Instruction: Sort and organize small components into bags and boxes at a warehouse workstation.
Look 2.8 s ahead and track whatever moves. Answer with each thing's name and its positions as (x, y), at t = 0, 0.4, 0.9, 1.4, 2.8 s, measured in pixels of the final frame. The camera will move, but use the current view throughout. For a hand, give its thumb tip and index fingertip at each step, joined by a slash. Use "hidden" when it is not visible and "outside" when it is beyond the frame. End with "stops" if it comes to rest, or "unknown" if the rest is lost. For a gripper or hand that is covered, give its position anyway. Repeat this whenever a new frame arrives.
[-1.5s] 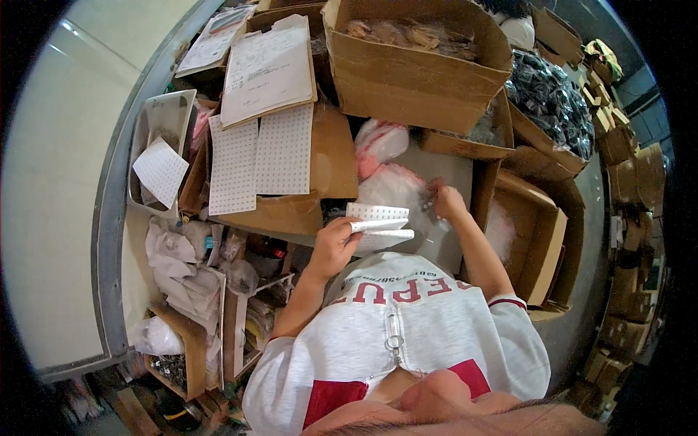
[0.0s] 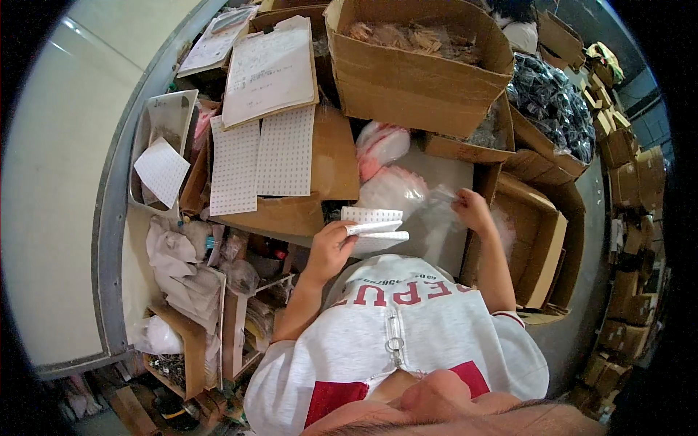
folded white sticker sheet: (374, 227) (392, 229) (385, 223) (389, 223) (392, 233)
small clear plastic bag: (441, 214) (492, 231) hidden hidden hidden
left hand: (355, 238)/(356, 228) (376, 235)/(377, 223) (381, 232)/(380, 217) (386, 242)/(389, 229) (374, 248)/(378, 238)
right hand: (454, 205)/(456, 198) (453, 215)/(455, 205) (393, 231)/(394, 226) (390, 238)/(395, 229) (410, 201)/(412, 185)

